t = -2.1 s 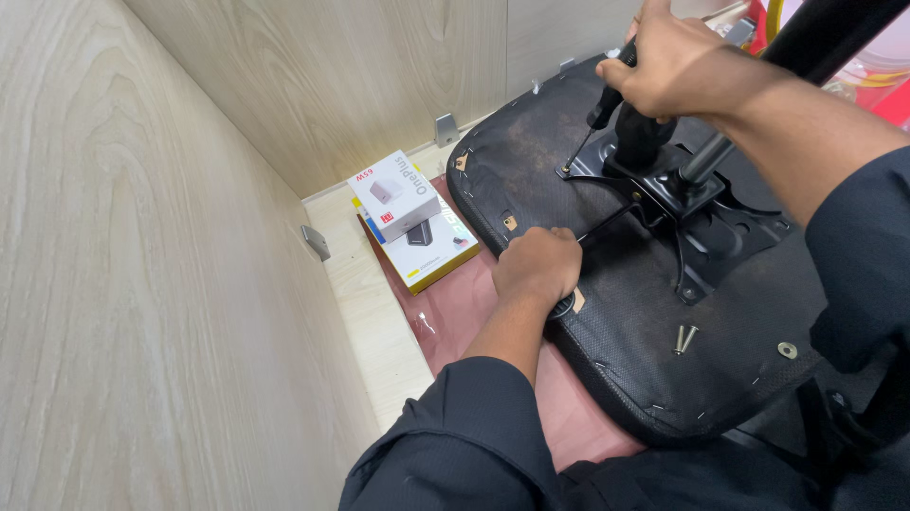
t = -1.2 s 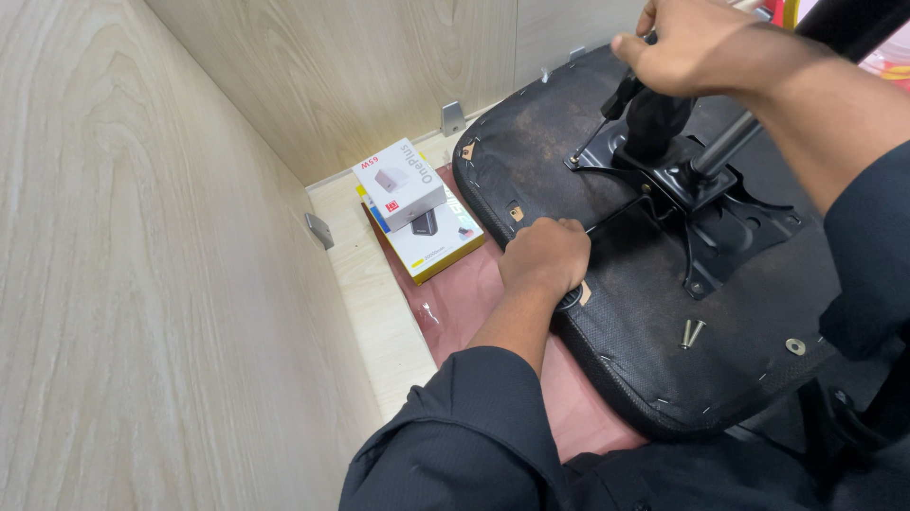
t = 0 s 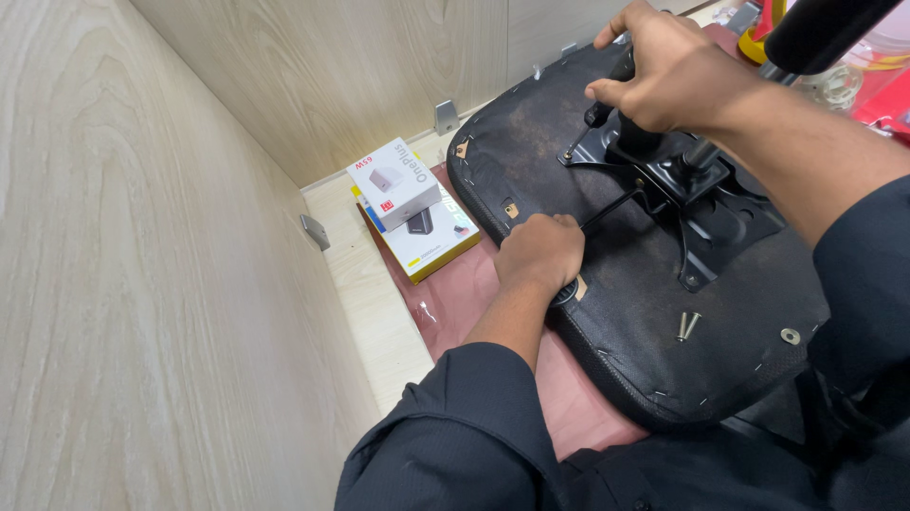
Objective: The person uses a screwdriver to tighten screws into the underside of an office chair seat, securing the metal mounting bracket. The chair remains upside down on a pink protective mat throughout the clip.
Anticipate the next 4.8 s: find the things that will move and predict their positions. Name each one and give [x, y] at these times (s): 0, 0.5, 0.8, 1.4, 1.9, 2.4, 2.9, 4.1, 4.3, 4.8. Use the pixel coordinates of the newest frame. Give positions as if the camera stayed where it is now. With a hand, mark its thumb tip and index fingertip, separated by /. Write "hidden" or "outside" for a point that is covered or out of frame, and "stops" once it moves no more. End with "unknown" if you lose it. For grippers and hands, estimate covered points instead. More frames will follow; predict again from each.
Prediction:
black-handled screwdriver: [600, 109] [619, 95] [618, 90] [601, 87] [601, 104] [612, 109] [616, 107] [602, 98] [591, 97] [588, 95]
right hand: [596, 92]/[613, 37] [631, 41]/[663, 27] [631, 46]/[652, 27] [606, 43]/[607, 30] [607, 71]/[634, 29] [616, 84]/[634, 54] [611, 67]/[641, 51] [597, 56]/[650, 29] [590, 71]/[624, 26] [579, 69]/[609, 33]

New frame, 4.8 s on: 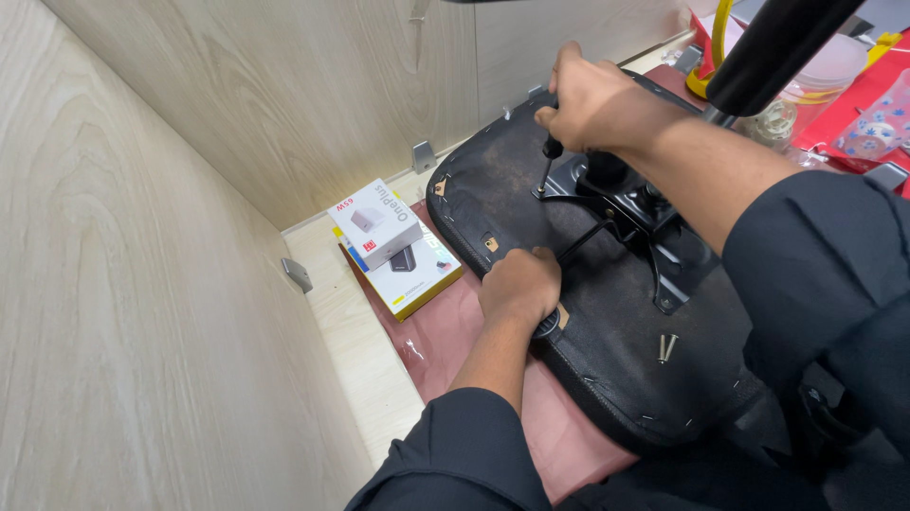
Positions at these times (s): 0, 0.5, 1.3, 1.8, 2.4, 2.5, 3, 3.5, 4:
black-handled screwdriver: [553, 142] [572, 141] [586, 143] [584, 140] [567, 136] [569, 138] [574, 139] [580, 143] [583, 143]
right hand: [543, 119]/[568, 86] [563, 107]/[604, 68] [592, 114]/[625, 77] [585, 108]/[605, 84] [557, 105]/[587, 86] [563, 113]/[583, 82] [564, 96]/[595, 70] [577, 103]/[616, 79] [582, 104]/[613, 73]

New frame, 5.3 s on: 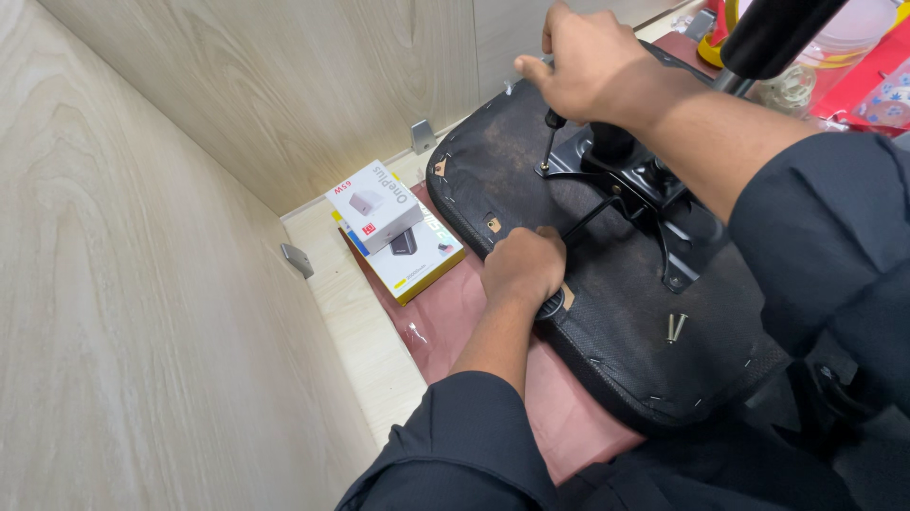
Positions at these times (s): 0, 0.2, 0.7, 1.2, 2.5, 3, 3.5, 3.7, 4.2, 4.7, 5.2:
black-handled screwdriver: [555, 116] [555, 116] [578, 115] [593, 109] [571, 111] [565, 106] [572, 104] [579, 104] [575, 111] [577, 118] [577, 120]
right hand: [536, 69]/[558, 49] [547, 72]/[548, 49] [583, 43]/[572, 50] [612, 35]/[594, 18] [551, 62]/[581, 28] [557, 72]/[572, 51] [569, 66]/[579, 56] [581, 59]/[599, 55] [575, 81]/[575, 66] [576, 87]/[593, 59] [571, 87]/[594, 61]

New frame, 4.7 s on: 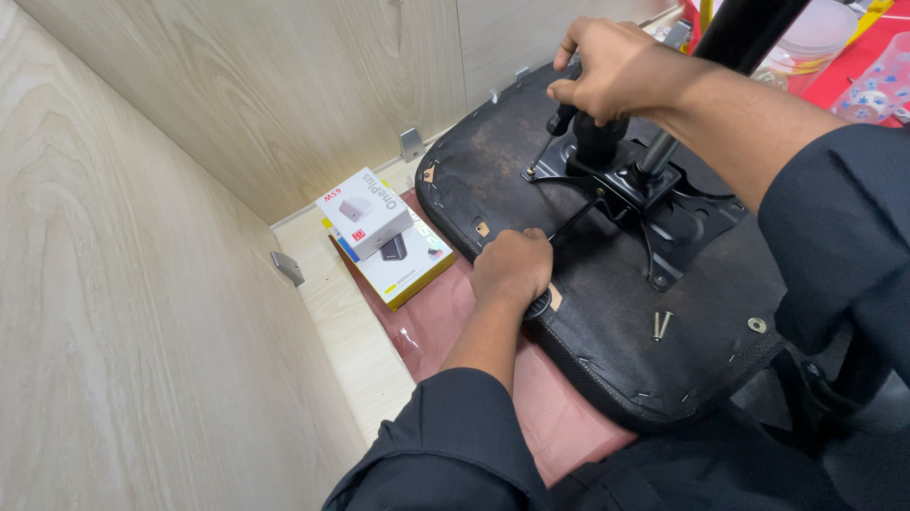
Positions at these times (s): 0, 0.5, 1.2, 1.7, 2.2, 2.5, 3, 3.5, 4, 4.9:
right hand: [559, 91]/[574, 64] [554, 91]/[575, 66] [555, 81]/[580, 26] [536, 70]/[569, 57] [556, 60]/[580, 58] [552, 84]/[554, 52] [535, 87]/[534, 52] [541, 79]/[558, 56] [556, 80]/[577, 56] [569, 116]/[587, 112]

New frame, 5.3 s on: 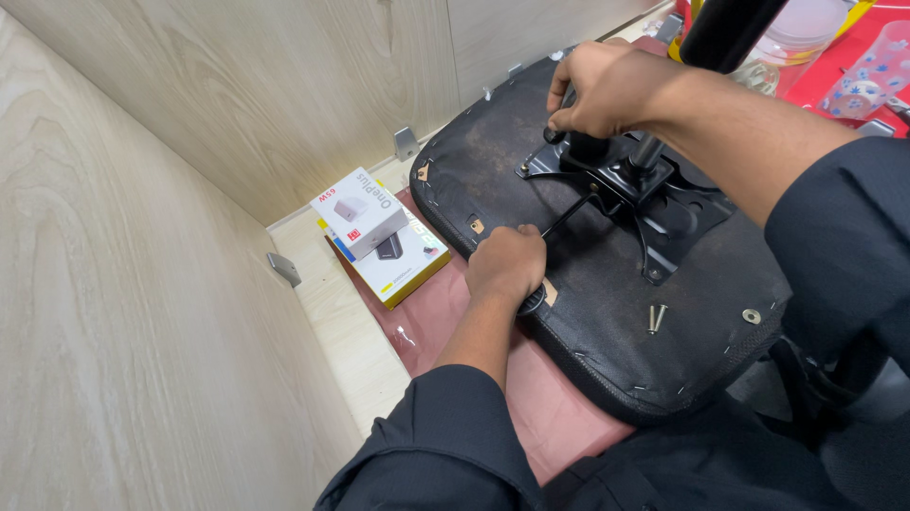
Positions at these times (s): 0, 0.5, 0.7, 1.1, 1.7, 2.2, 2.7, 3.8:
black-handled screwdriver: [557, 129] [569, 121] [568, 119] [561, 115] [555, 108] [557, 106] [554, 106] [547, 114]
right hand: [555, 125]/[565, 104] [569, 95]/[589, 81] [566, 91]/[575, 55] [550, 81]/[583, 49] [552, 65]/[581, 59] [554, 68]/[572, 36] [548, 60]/[568, 51] [550, 90]/[550, 34]

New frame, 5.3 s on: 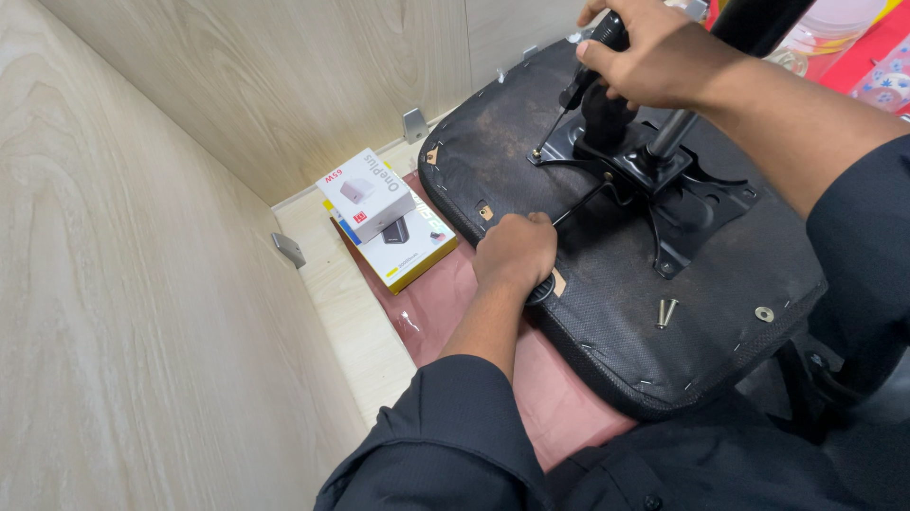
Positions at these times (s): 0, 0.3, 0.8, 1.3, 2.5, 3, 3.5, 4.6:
black-handled screwdriver: [576, 89] [567, 89] [542, 100] [548, 99] [567, 90] [584, 92] [600, 98] [576, 110]
left hand: [535, 215]/[531, 239] [535, 214]/[531, 240] [535, 213]/[532, 242] [537, 214]/[532, 242] [534, 212]/[529, 236] [632, 172]/[612, 168] [723, 321]/[695, 266] [656, 345]/[668, 318]
right hand: [576, 48]/[584, 24] [561, 44]/[565, 36] [517, 61]/[543, 48] [540, 64]/[564, 19] [564, 48]/[577, 39] [585, 51]/[596, 48] [605, 79]/[606, 71] [578, 93]/[569, 62]

